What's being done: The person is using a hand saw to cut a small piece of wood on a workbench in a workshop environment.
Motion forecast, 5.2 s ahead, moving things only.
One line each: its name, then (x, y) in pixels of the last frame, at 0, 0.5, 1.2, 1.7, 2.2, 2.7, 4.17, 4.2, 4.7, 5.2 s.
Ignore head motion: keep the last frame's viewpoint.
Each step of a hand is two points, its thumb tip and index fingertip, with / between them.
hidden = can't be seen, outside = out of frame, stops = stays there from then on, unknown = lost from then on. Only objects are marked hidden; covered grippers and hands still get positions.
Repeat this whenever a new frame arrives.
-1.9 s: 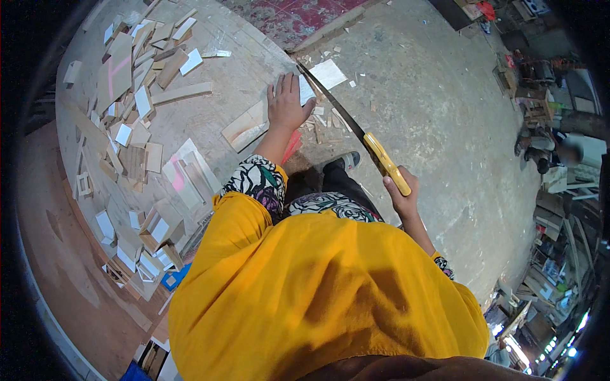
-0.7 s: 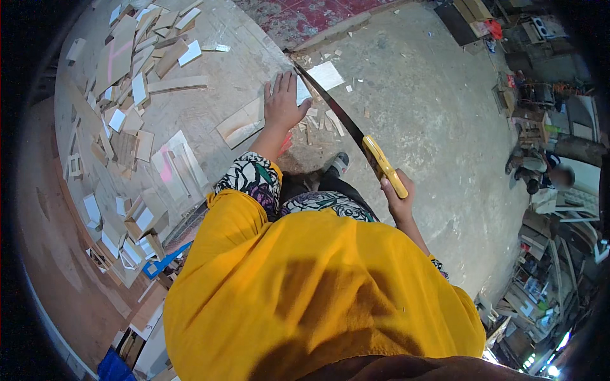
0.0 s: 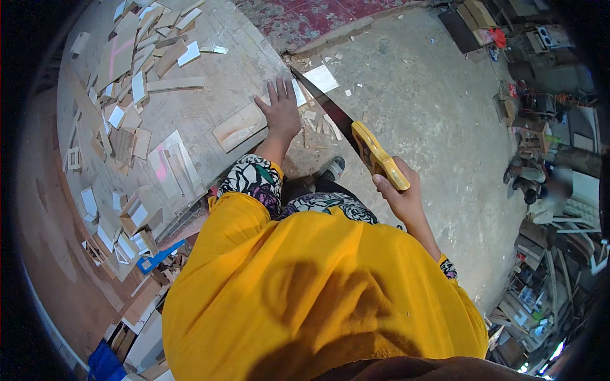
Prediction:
hand saw with yellow handle: (352, 130) (350, 115) (346, 114) (341, 120) (340, 107) (312, 82) (349, 108) (347, 108) (335, 111) (341, 111)
left hand: (296, 112)/(284, 78) (295, 107)/(291, 83) (300, 113)/(289, 84) (307, 101)/(291, 80) (310, 105)/(294, 82) stops
right hand: (375, 177)/(379, 174) (377, 161)/(380, 155) (371, 156)/(375, 152) (361, 161)/(365, 155) (369, 145)/(372, 141) (321, 106)/(327, 105) (378, 147)/(381, 144) (376, 147)/(378, 144) (364, 147)/(370, 144) (363, 142)/(371, 137)

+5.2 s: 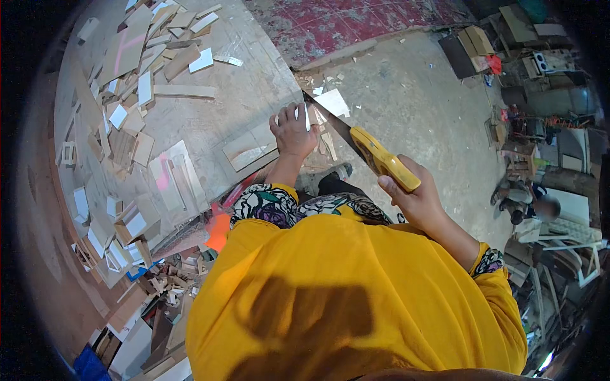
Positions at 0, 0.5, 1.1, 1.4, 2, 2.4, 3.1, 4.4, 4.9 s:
hand saw with yellow handle: (356, 141) (344, 125) (345, 127) (331, 107) (346, 116) (338, 113) (332, 101) (356, 121) (344, 118)
right hand: (374, 173)/(381, 167) (358, 153)/(361, 149) (361, 159)/(364, 153) (341, 126)/(346, 124) (361, 138)/(366, 136) (348, 135)/(353, 131) (339, 121)/(344, 119) (368, 139)/(369, 135) (357, 140)/(360, 135)

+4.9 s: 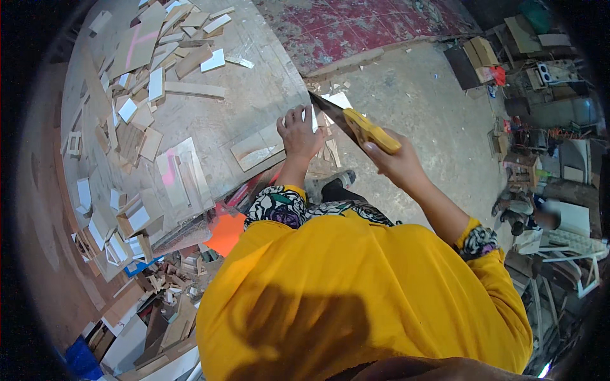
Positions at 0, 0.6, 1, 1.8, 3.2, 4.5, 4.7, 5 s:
hand saw with yellow handle: (352, 123) (333, 106) (362, 129) (362, 128) (350, 116) (362, 130) (367, 131) (354, 124)
right hand: (363, 145)/(366, 141) (336, 123)/(343, 124) (382, 154)/(381, 150) (378, 147)/(377, 148) (361, 135)/(365, 137) (379, 154)/(380, 154) (390, 151)/(389, 153) (366, 127)/(365, 133)

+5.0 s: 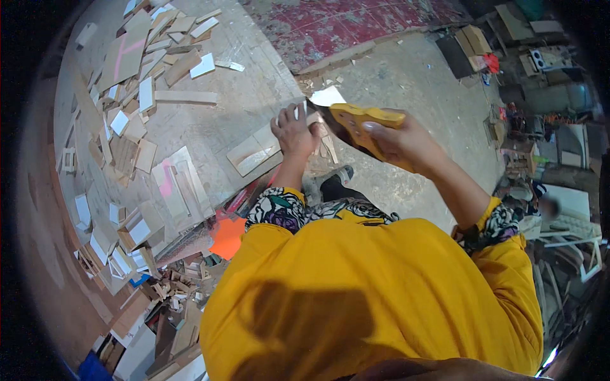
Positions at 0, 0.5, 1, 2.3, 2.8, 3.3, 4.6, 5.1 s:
hand saw with yellow handle: (351, 124) (357, 131) (330, 108) (351, 123) (349, 122) (329, 106) (353, 124) (347, 119)
right hand: (363, 126)/(362, 132) (374, 148)/(375, 151) (334, 122)/(339, 124) (363, 133)/(362, 134) (358, 137)/(361, 134) (331, 119)/(336, 121) (360, 138)/(361, 135) (354, 133)/(358, 132)

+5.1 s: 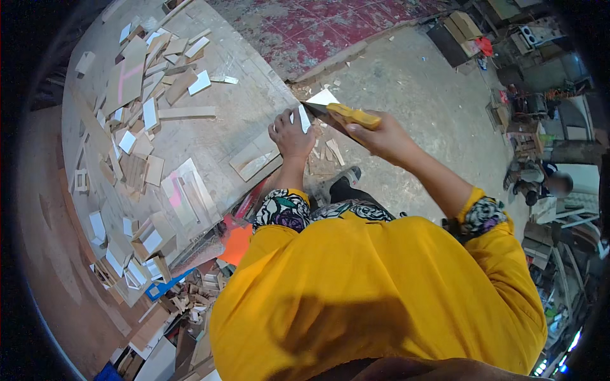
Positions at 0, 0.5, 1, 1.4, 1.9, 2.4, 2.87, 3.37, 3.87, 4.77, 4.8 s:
hand saw with yellow handle: (337, 116) (321, 108) (341, 115) (340, 123) (336, 123) (333, 126) (326, 131) (327, 127) (317, 110) (336, 126) (337, 126)
long pale wooden board: (266, 149) (266, 147) (267, 148) (301, 132) (305, 133) (311, 139) (308, 136) stops
small square white wood piece: hidden hidden hidden (328, 107) (335, 116) (346, 124) (340, 120) (342, 119) (344, 112) (338, 118) (338, 119)
left hand: (311, 129)/(296, 109) (311, 130)/(298, 109) (312, 130)/(298, 111) (313, 84)/(303, 75) (334, 110)/(329, 102) (342, 121)/(339, 113) (339, 115)/(337, 108) stops
right hand: (345, 128)/(351, 128) (323, 118)/(330, 119) (353, 126)/(355, 129) (353, 150)/(361, 148) (355, 148)/(365, 150) (341, 144)/(348, 143) (338, 161)/(348, 156) (337, 157)/(348, 153) (316, 126)/(326, 122) (343, 144)/(349, 139) (347, 148)/(353, 144)

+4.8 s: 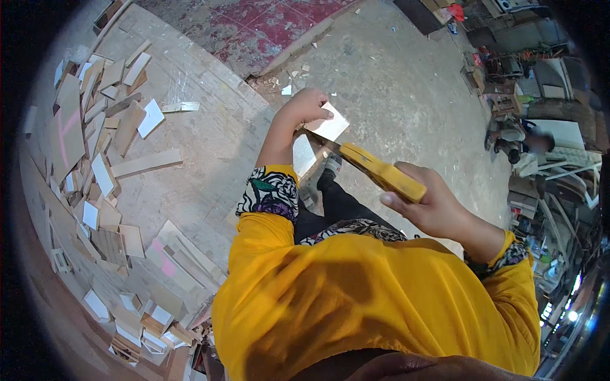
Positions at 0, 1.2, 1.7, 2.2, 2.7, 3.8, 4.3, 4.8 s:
hand saw with yellow handle: (355, 159) (365, 161) (353, 158) (346, 143) (402, 180) (396, 200) (414, 196) (431, 173)
long pale wooden board: (304, 156) (306, 157) (308, 155) (297, 147) (279, 156) (279, 156) (268, 160) (279, 175)
small square white wood piece: (331, 123) (331, 124) (333, 123) (320, 111) (309, 75) (190, 169) (191, 192) (191, 192)
left hand: (330, 117)/(322, 109) (331, 116)/(320, 108) (333, 117)/(325, 109) (319, 104)/(309, 99) (295, 70)/(295, 68) (172, 164)/(166, 156) (231, 161)/(231, 157) (263, 158)/(264, 155)
right hand: (373, 191)/(377, 180) (390, 196)/(394, 189) (369, 200)/(376, 189) (361, 171)/(366, 163) (419, 200)/(418, 197) (412, 226)/(409, 215) (426, 220)/(424, 213) (441, 196)/(439, 188)

